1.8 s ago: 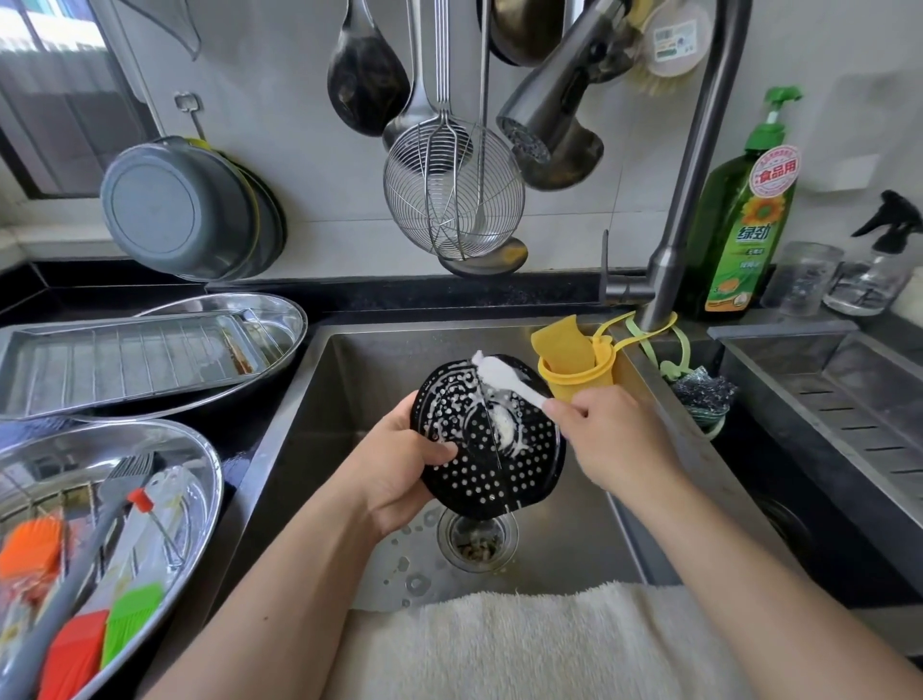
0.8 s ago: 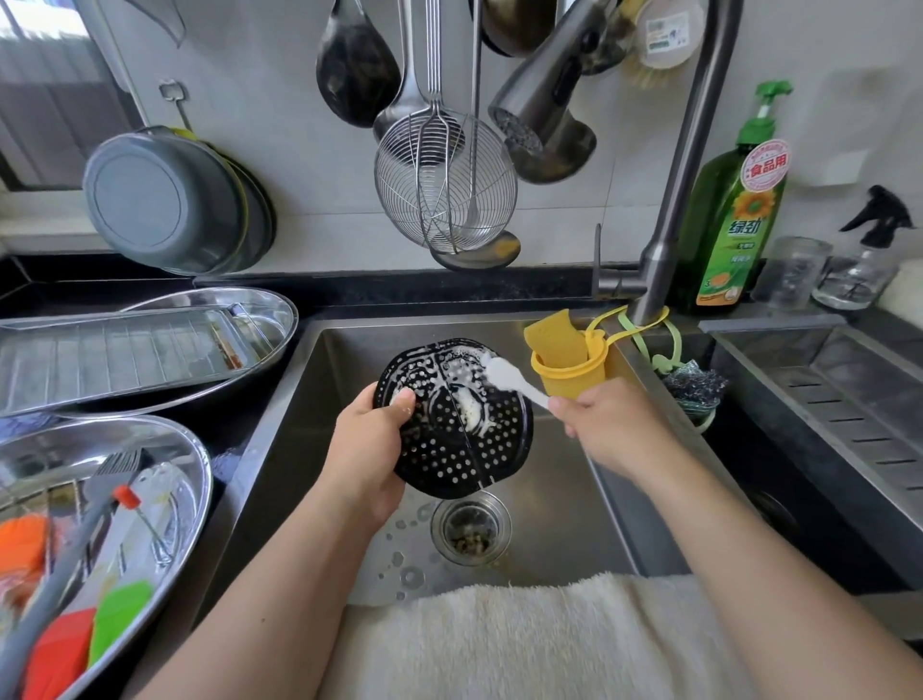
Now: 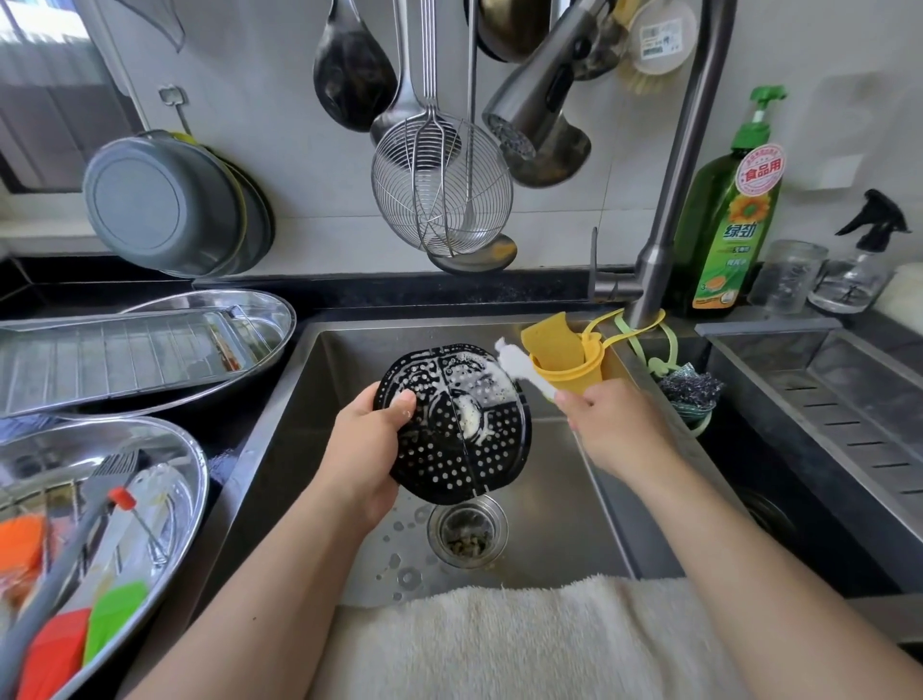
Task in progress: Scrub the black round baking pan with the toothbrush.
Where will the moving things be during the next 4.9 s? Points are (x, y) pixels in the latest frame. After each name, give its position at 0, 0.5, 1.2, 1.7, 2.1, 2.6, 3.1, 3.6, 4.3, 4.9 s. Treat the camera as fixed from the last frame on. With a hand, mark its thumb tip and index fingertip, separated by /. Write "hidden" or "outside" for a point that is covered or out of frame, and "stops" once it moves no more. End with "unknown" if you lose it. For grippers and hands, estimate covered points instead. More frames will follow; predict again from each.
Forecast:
black round perforated baking pan: (454, 423) (466, 438) (447, 423) (460, 437) (473, 446) (484, 435) (477, 426) (472, 425) (464, 406) (428, 394)
white toothbrush: (537, 380) (505, 390) (523, 401) (521, 393) (489, 410) (476, 426) (480, 424) (480, 432) (486, 407) (484, 442)
left hand: (409, 403)/(424, 391) (423, 409)/(439, 395) (403, 400)/(420, 387) (417, 403)/(432, 395) (430, 420)/(442, 408) (436, 467)/(465, 408) (428, 466)/(457, 395) (423, 448)/(448, 400) (409, 403)/(425, 394) (383, 401)/(394, 385)
right hand: (557, 385)/(575, 429) (531, 391)/(554, 434) (544, 405)/(565, 446) (547, 394)/(573, 437) (517, 411)/(538, 453) (499, 423)/(531, 461) (503, 421)/(539, 459) (505, 424)/(544, 462) (515, 410)/(551, 453) (507, 437)/(541, 475)

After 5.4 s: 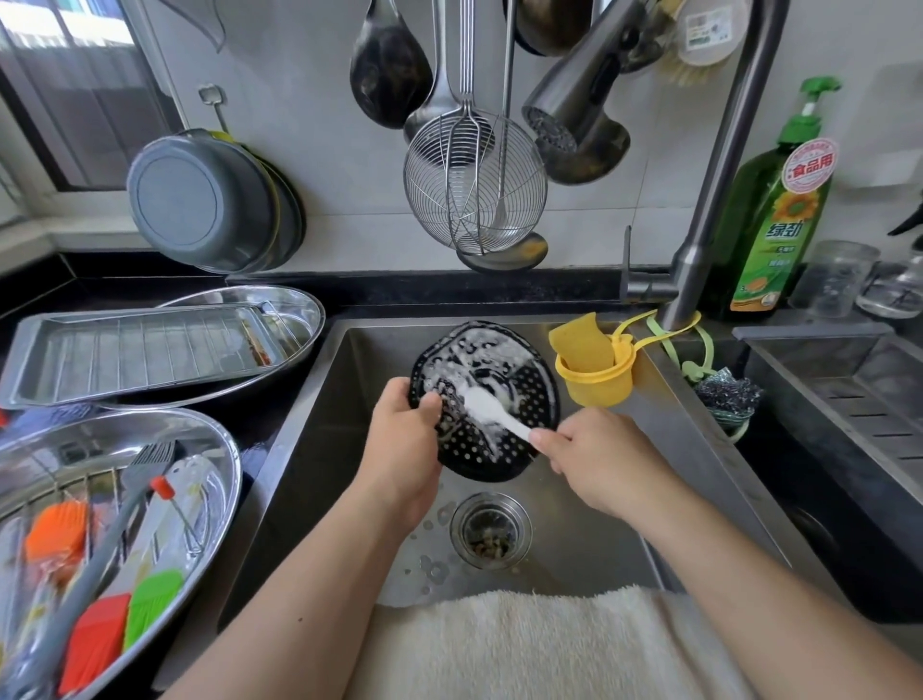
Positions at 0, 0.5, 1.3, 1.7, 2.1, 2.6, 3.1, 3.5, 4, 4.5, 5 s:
black round perforated baking pan: (483, 401) (470, 397) (478, 407) (472, 409) (487, 416) (457, 412) (450, 410) (455, 412) (440, 407) (436, 404) (448, 405)
white toothbrush: (509, 421) (511, 429) (507, 422) (524, 390) (526, 393) (537, 405) (514, 449) (546, 404) (547, 409) (535, 429) (528, 428)
left hand: (428, 401)/(442, 392) (417, 394)/(429, 388) (421, 390)/(438, 394) (410, 386)/(437, 385) (419, 388)/(445, 390) (394, 386)/(420, 383) (388, 382)/(414, 379) (394, 378)/(418, 379) (376, 380)/(401, 383) (373, 380)/(400, 381) (386, 381)/(413, 381)
right hand: (535, 425)/(566, 469) (536, 431)/(566, 472) (533, 423)/(567, 464) (552, 391)/(582, 437) (551, 400)/(579, 446) (562, 412)/(586, 458) (542, 442)/(570, 484) (570, 410)/(591, 455) (565, 425)/(587, 470) (555, 433)/(576, 480) (549, 430)/(570, 475)

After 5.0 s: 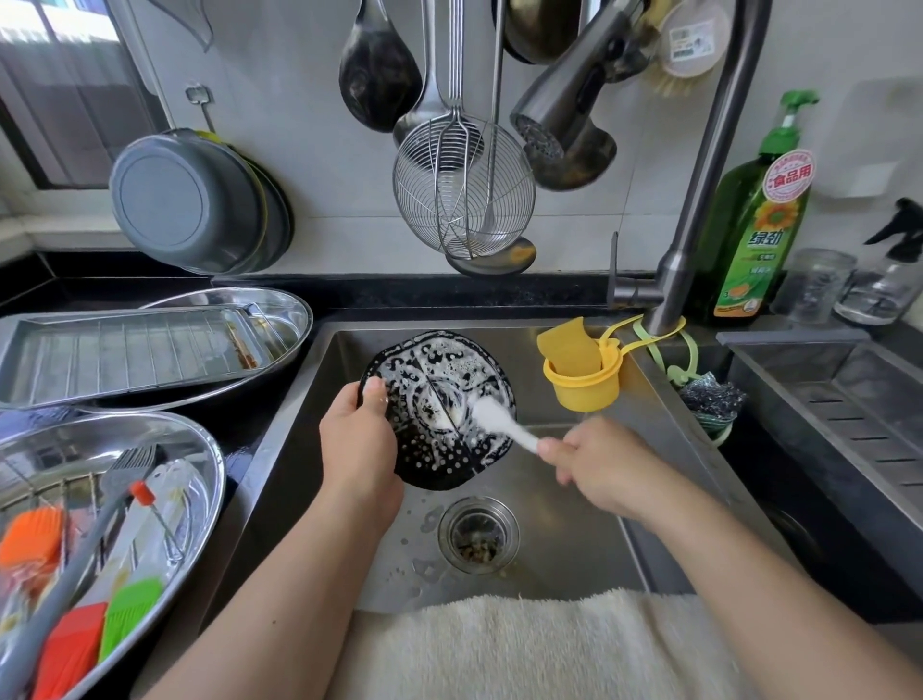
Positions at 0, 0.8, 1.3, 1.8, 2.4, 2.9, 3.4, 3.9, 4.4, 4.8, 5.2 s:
black round perforated baking pan: (437, 408) (432, 380) (433, 385) (444, 389) (442, 351) (417, 346) (446, 361) (478, 388) (491, 401) (513, 400) (487, 396)
white toothbrush: (516, 432) (492, 423) (492, 428) (471, 462) (472, 424) (484, 437) (516, 391) (508, 394) (476, 421) (484, 402) (469, 442)
left hand: (374, 384)/(401, 384) (369, 376)/(398, 365) (403, 398)/(404, 377) (388, 374)/(421, 371) (377, 362)/(429, 351) (352, 359)/(401, 343) (389, 356)/(429, 344) (448, 396)/(470, 375) (469, 441)/(489, 404) (466, 439)/(487, 395) (435, 403)/(461, 371)
right hand: (537, 433)/(558, 479) (520, 427)/(547, 474) (520, 428)/(549, 472) (497, 457)/(528, 502) (502, 427)/(530, 474) (513, 438)/(543, 484) (547, 397)/(562, 447) (538, 401)/(555, 452) (506, 417)/(531, 466) (512, 407)/(544, 455) (492, 442)/(548, 477)

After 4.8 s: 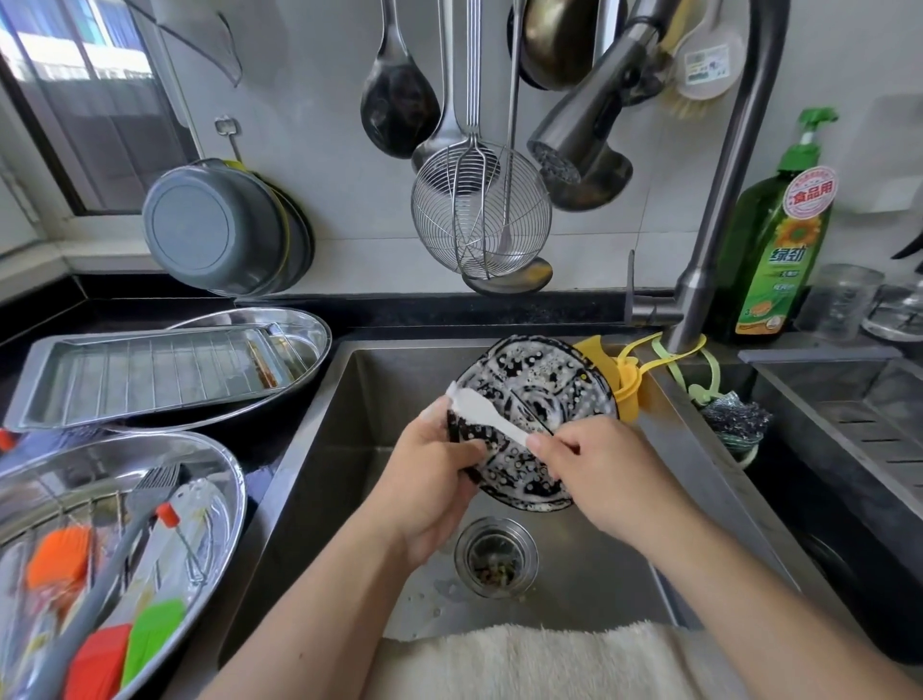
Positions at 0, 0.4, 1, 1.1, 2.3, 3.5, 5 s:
black round perforated baking pan: (531, 421) (505, 417) (457, 410) (457, 411) (456, 456) (493, 464) (488, 423)
white toothbrush: (502, 423) (487, 463) (517, 466) (542, 434) (588, 393) (488, 419) (485, 441)
left hand: (484, 460)/(505, 416) (452, 424)/(479, 392) (395, 419)/(404, 384) (398, 420)/(406, 383) (441, 442)/(426, 460) (476, 467)/(486, 434) (469, 474)/(488, 408)
right hand: (530, 429)/(564, 478) (510, 464)/(567, 501) (546, 462)/(575, 507) (566, 444)/(589, 491) (612, 411)/(603, 453) (517, 422)/(551, 474) (511, 443)/(549, 492)

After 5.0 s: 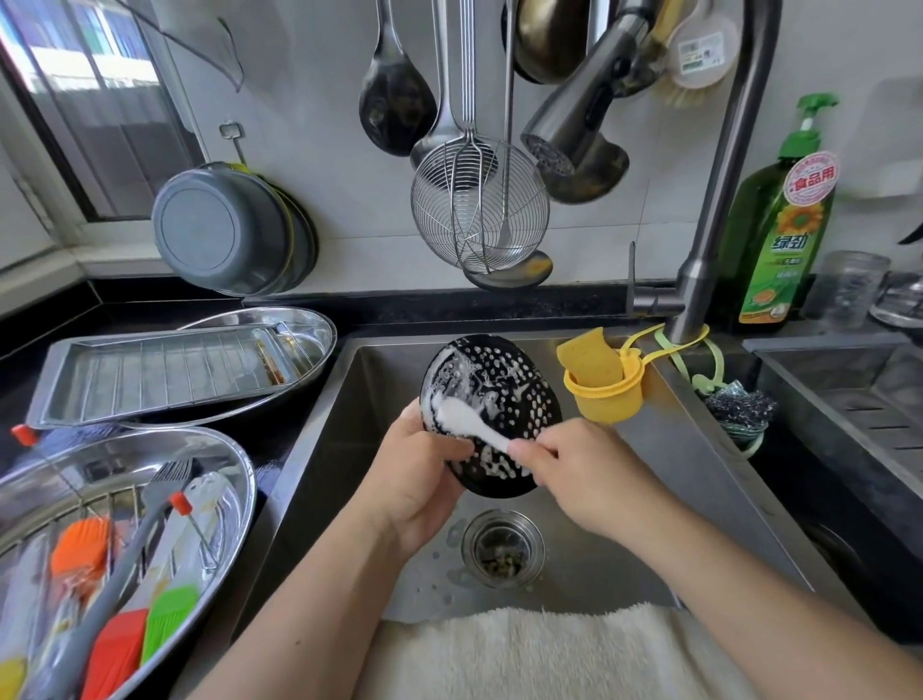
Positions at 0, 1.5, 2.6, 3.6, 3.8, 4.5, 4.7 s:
black round perforated baking pan: (490, 414) (461, 387) (430, 382) (441, 385) (424, 385) (459, 400) (459, 402)
white toothbrush: (487, 432) (468, 441) (520, 419) (522, 424) (535, 407) (545, 397) (533, 406)
left hand: (472, 464)/(490, 399) (389, 381)/(434, 368) (408, 404)/(407, 376) (412, 400)/(411, 370) (396, 402)/(394, 378) (420, 398)/(418, 372) (421, 395)/(420, 371)
right hand: (513, 433)/(552, 480) (492, 436)/(536, 477) (552, 416)/(580, 464) (548, 423)/(579, 471) (557, 411)/(584, 460) (570, 403)/(589, 453) (564, 408)/(587, 457)

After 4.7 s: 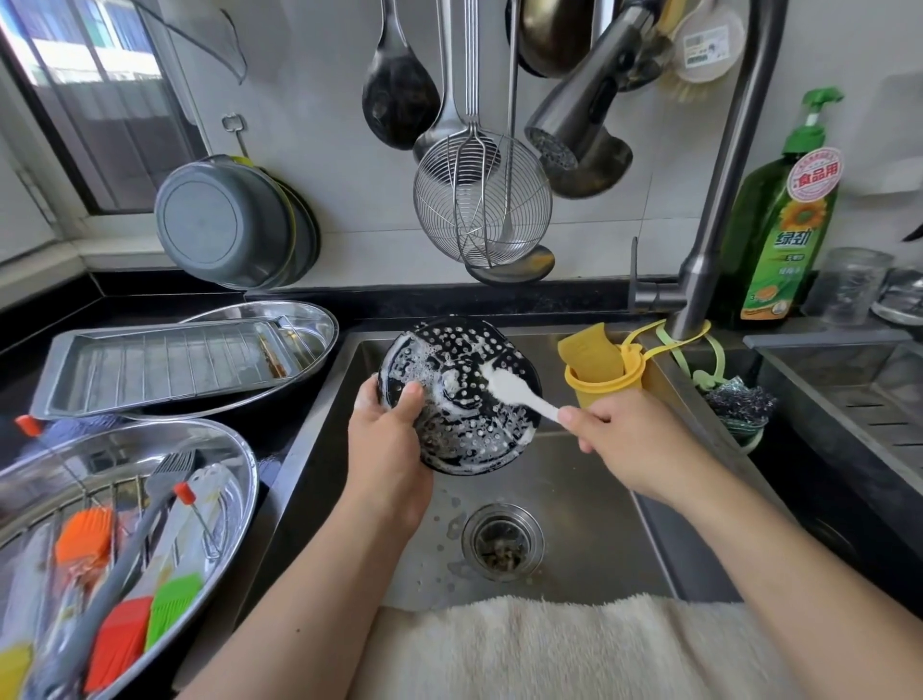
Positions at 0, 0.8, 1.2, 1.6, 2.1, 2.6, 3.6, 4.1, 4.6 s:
black round perforated baking pan: (460, 395) (463, 403) (473, 414) (494, 422) (500, 429) (498, 427) (493, 420) (474, 409) (472, 414)
white toothbrush: (534, 400) (528, 403) (508, 429) (540, 388) (538, 379) (541, 374) (527, 385) (537, 387) (538, 391)
left hand: (422, 388)/(421, 364) (424, 398)/(425, 379) (432, 401)/(433, 385) (453, 403)/(458, 384) (467, 407)/(472, 391) (468, 410)/(474, 399) (459, 403)/(462, 382) (434, 395)/(437, 373) (430, 398)/(435, 372)
right hand: (564, 402)/(587, 451) (553, 408)/(580, 454) (538, 424)/(569, 471) (561, 397)/(586, 444) (565, 389)/(577, 441) (561, 389)/(571, 444) (555, 392)/(570, 443) (563, 395)/(581, 447) (563, 398)/(580, 450)

